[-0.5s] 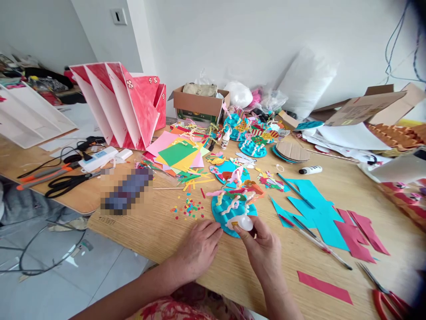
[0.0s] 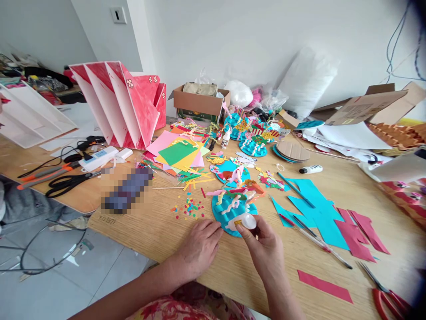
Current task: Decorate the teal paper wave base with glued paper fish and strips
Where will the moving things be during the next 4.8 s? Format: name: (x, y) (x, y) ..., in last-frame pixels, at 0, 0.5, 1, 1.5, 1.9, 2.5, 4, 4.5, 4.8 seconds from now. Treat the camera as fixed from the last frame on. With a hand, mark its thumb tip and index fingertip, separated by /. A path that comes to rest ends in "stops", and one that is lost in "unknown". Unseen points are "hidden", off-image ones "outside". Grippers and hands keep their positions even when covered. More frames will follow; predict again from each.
small white glue bottle with yellow label: (243, 222) (284, 226) (249, 225) (243, 224) (245, 228) (245, 226) (282, 210) stops
right hand: (238, 224)/(242, 226) (286, 225)/(285, 221) (243, 230)/(245, 222) (239, 228)/(241, 224) (239, 231)/(242, 225) (239, 229)/(242, 224) (273, 210)/(276, 210) (270, 208)/(275, 213) (271, 209)/(275, 214)

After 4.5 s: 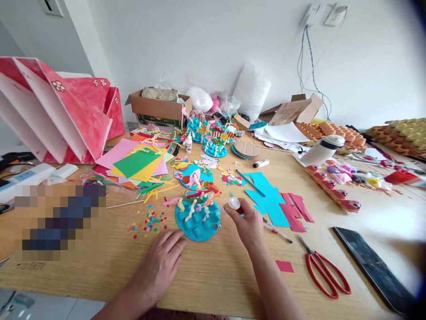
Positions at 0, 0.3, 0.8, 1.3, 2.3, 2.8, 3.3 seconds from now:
small white glue bottle with yellow label: (232, 204) (233, 206) (234, 204) (234, 205) (235, 204) (233, 206) (244, 204)
right hand: (226, 207)/(230, 210) (226, 207)/(230, 210) (226, 207)/(230, 207) (227, 207)/(229, 207) (227, 206)/(230, 207) (226, 208)/(230, 210) (242, 204)/(244, 201)

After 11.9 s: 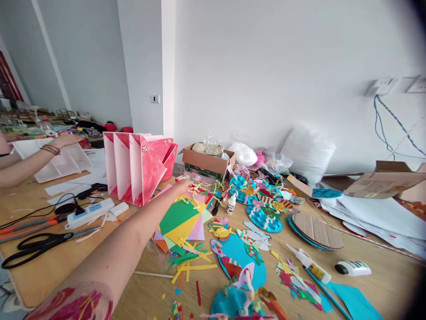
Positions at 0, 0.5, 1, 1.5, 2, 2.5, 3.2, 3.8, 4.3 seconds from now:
cream twisted paper strip: hidden hidden (245, 237) outside outside outside outside outside outside

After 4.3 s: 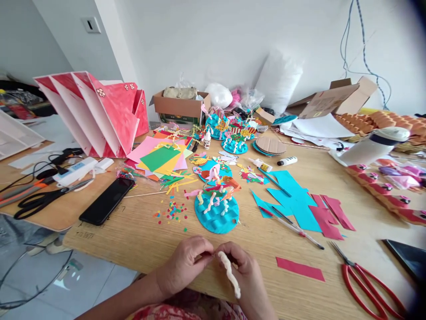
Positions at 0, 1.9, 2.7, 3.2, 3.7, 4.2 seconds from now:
cream twisted paper strip: (230, 273) (265, 203) (262, 200) (250, 215) (244, 212) (244, 211)
light green paper fish with colored dots: hidden hidden (216, 136) (214, 191) (204, 235) (206, 242)
left hand: (210, 255)/(215, 262) (219, 156)/(218, 155) (212, 138)/(212, 136) (204, 186)/(202, 181) (195, 230)/(191, 233) (198, 239)/(196, 241)
right hand: (218, 251)/(216, 262) (261, 200)/(261, 208) (265, 202)/(259, 202) (256, 218)/(252, 222) (245, 211)/(240, 214) (251, 211)/(246, 215)

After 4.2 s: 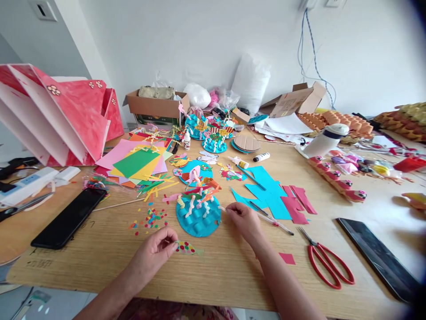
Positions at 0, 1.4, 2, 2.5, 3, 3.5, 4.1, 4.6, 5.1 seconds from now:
cream twisted paper strip: (224, 210) (222, 214) (221, 211) (221, 213) (221, 213) (236, 212) (224, 267) (243, 263) (235, 271)
light green paper fish with colored dots: (186, 247) (231, 277) (230, 273) (229, 273) (229, 271) (228, 260) (200, 263) (215, 235) (213, 236)
left hand: (177, 246)/(175, 249) (218, 269)/(217, 266) (217, 266)/(216, 263) (216, 265)/(215, 263) (216, 265)/(215, 262) (220, 255)/(214, 253) (201, 238)/(197, 242) (213, 235)/(205, 232) (212, 238)/(204, 234)
right hand: (230, 209)/(226, 213) (226, 213)/(223, 218) (226, 211)/(224, 216) (226, 212)/(223, 216) (226, 213)/(224, 217) (238, 213)/(238, 218) (221, 265)/(223, 272) (236, 242)/(233, 244) (228, 244)/(227, 254)

